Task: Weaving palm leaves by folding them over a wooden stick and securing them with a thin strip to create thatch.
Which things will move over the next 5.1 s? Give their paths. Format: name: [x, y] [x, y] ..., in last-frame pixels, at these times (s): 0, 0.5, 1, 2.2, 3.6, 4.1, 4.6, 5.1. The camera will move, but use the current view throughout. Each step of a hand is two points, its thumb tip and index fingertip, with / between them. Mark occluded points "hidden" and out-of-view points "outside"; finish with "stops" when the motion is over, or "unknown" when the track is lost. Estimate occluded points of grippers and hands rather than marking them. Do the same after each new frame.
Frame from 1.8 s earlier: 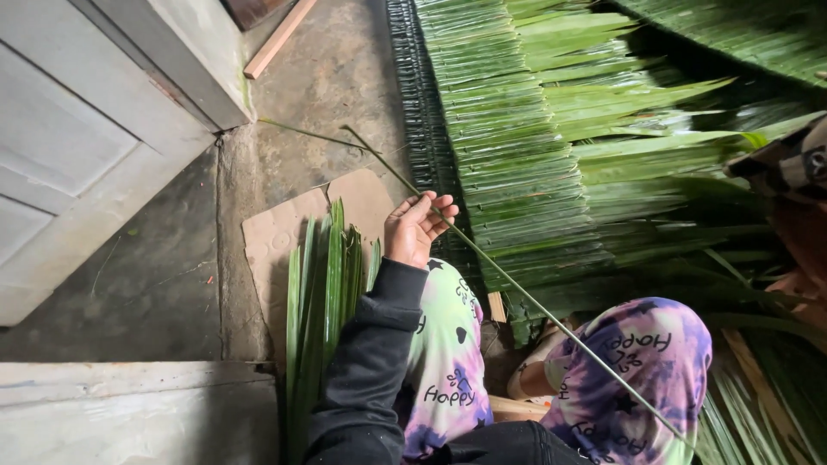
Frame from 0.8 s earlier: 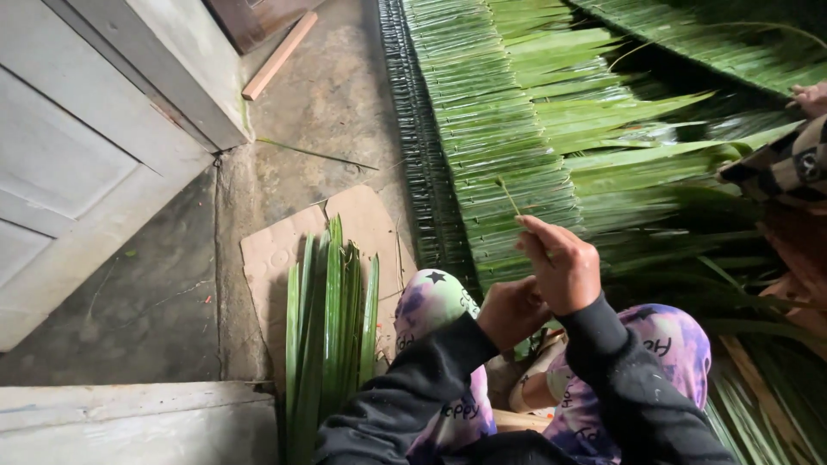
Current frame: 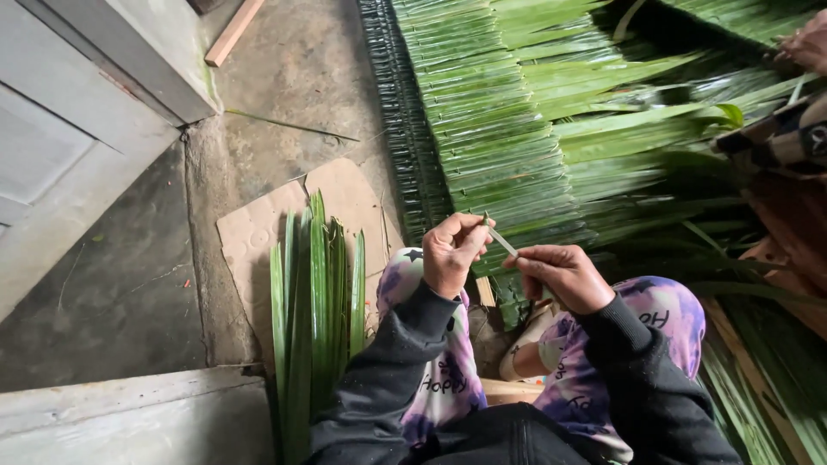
thin green binding strip: [508, 248] [511, 252] [505, 249] [510, 247] [529, 272] [512, 262] [510, 253] [502, 246]
left hand: [486, 228]/[489, 223] [487, 228]/[493, 221] [495, 235]/[495, 230] [497, 234]/[497, 230] [523, 248]/[518, 245] [512, 250]/[508, 246] [521, 259]/[515, 254] [521, 259]/[514, 254]
right hand: [522, 265]/[511, 260] [521, 272]/[511, 266] [512, 271]/[513, 243] [511, 262]/[513, 256] [531, 285]/[527, 279] [515, 271]/[511, 269] stops

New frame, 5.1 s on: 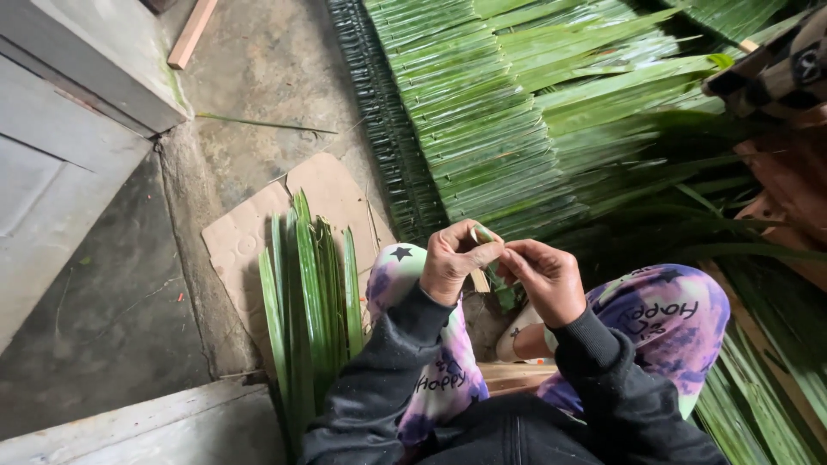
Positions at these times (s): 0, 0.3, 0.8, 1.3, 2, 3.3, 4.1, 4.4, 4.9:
thin green binding strip: [486, 235] [499, 235] [494, 241] [495, 235] [526, 250] [429, 123] [437, 179] [461, 148] [435, 166]
left hand: [505, 248]/[498, 243] [486, 229]/[496, 227] [485, 235]/[499, 232] [476, 224]/[480, 219] [487, 242]/[487, 241] [546, 267]/[547, 257] [371, 108]/[376, 111] [370, 85]/[383, 111] [467, 208]/[464, 209]
right hand: [504, 255]/[498, 254] [512, 248]/[508, 244] [493, 254]/[493, 245] [504, 264]/[505, 243] [569, 269]/[560, 263] [443, 138]/[434, 149] [581, 345]/[559, 338] [574, 306]/[557, 309] [513, 286]/[499, 278]

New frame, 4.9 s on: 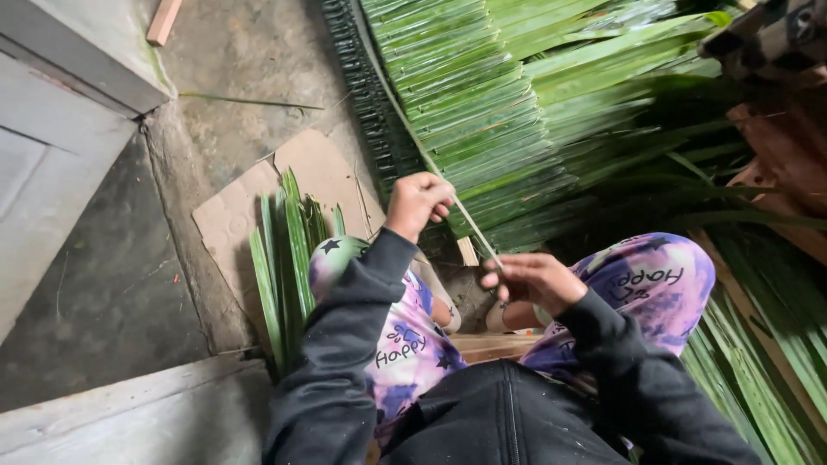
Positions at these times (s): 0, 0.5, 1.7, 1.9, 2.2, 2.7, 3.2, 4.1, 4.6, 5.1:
thin green binding strip: [420, 149] [397, 124] [384, 162] [374, 149] [367, 137] [352, 133] [339, 162] [345, 115] [368, 82] [376, 80]
palm leaf thatch panel on wooden stick: [500, 84] [500, 84] [500, 84] [500, 84] [500, 84] [507, 57] [484, 69] [505, 62] [517, 61] [521, 64]
left hand: [455, 191]/[452, 192] [486, 241]/[482, 236] [446, 236]/[443, 242] [449, 239]/[450, 244] [464, 246]/[458, 245] [456, 242]/[451, 245] [440, 264]/[434, 269] [425, 197]/[420, 196] [443, 189]/[441, 188] [448, 186]/[445, 186]
right hand: [504, 269]/[490, 261] [492, 259]/[484, 253] [522, 223]/[518, 223] [522, 231]/[520, 230] [517, 244]/[518, 242] [501, 208]/[497, 228] [475, 204]/[473, 219] [462, 195]/[467, 208] stops

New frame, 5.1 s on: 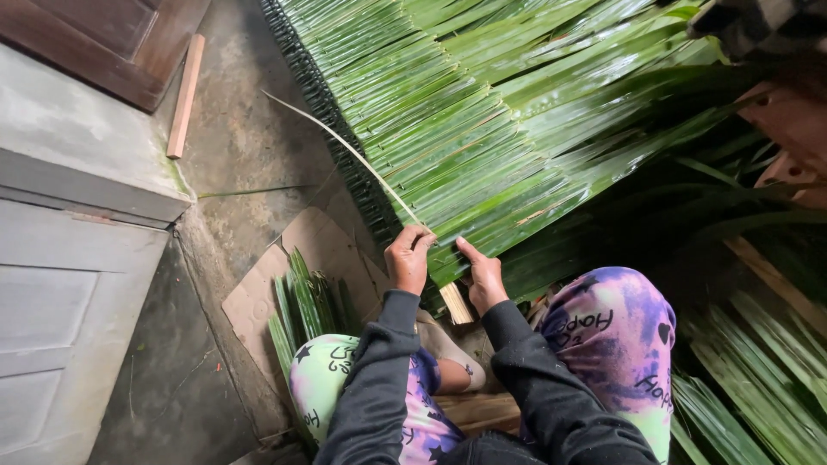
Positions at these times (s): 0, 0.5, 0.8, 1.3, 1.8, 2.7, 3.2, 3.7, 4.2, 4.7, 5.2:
thin green binding strip: [354, 151] [352, 150] [353, 156] [356, 146] [389, 131] [375, 146] [364, 155] [373, 152] [364, 152] [360, 158] [354, 172]
palm leaf thatch panel on wooden stick: [481, 110] [478, 109] [478, 109] [480, 106] [478, 111] [469, 118] [465, 122] [466, 122] [466, 122] [464, 117] [468, 115]
left hand: [435, 235]/[431, 237] [438, 238]/[431, 244] [441, 242]/[433, 245] [411, 258]/[415, 251] [446, 297]/[447, 291] [419, 286]/[429, 285] [430, 278]/[432, 281] [426, 288]/[432, 274] [416, 278]/[413, 266] [434, 269]/[427, 270] [433, 299]/[438, 300]
right hand: [456, 237]/[468, 249] [456, 235]/[466, 247] [456, 238]/[466, 247] [458, 230]/[465, 242] [455, 237]/[462, 249] [445, 249]/[449, 250] [442, 249]/[447, 254] [442, 249]/[448, 252] [438, 249]/[449, 252] [443, 248]/[454, 255] [444, 250]/[459, 256]

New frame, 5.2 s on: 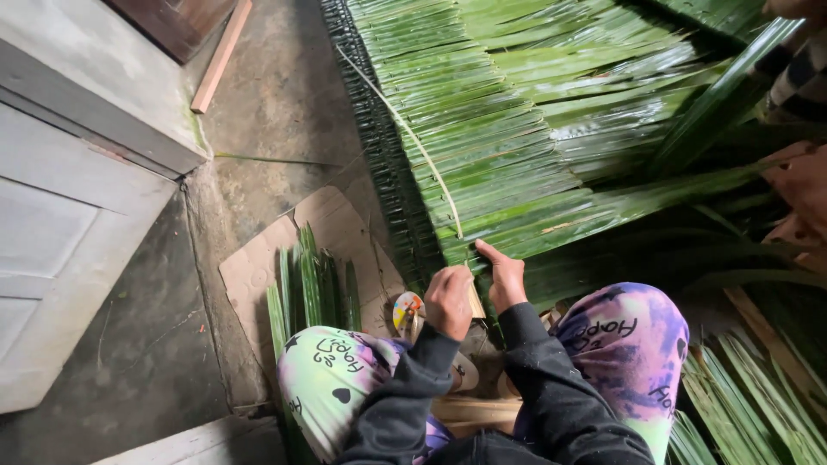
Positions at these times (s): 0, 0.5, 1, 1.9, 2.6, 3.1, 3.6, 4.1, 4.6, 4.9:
thin green binding strip: [420, 145] [459, 167] [451, 190] [430, 176] [434, 212] [441, 206] [438, 211] [455, 228] [477, 309] [483, 335]
palm leaf thatch panel on wooden stick: [514, 119] [519, 113] [512, 117] [513, 120] [513, 119] [512, 119] [511, 118] [512, 118] [499, 107] [500, 104]
left hand: [470, 273]/[473, 275] [429, 376]/[420, 369] [100, 168]/[79, 174] [467, 218]/[460, 218] [471, 228]/[467, 225] [463, 270]/[464, 262] [465, 264]/[460, 265] [472, 276]/[462, 274] [507, 349]/[500, 357] [542, 397]/[519, 403]
right hand: [473, 238]/[483, 247] [479, 241]/[477, 245] [467, 239]/[480, 252] [477, 233]/[482, 246] [477, 236]/[480, 248] [479, 234]/[483, 244] [469, 247]/[468, 260] [474, 248]/[468, 265] [477, 239]/[451, 248] [479, 238]/[453, 247]

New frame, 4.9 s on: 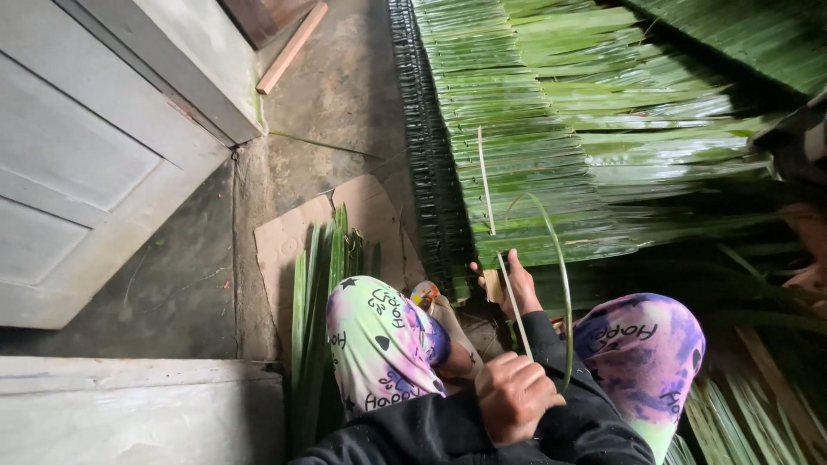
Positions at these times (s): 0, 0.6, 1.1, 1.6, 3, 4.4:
thin green binding strip: [521, 325] [535, 375] [516, 256] [495, 321] [453, 345] [423, 331]
left hand: [566, 398]/[543, 398] outside/[561, 459] [473, 220]/[477, 223] [488, 222]/[485, 222] [463, 230]/[463, 226] [464, 238]/[455, 239]
right hand: [515, 248]/[488, 254] [514, 248]/[486, 253] [514, 245]/[500, 259] [510, 248]/[496, 264] [505, 239]/[497, 260] [505, 232]/[498, 258]

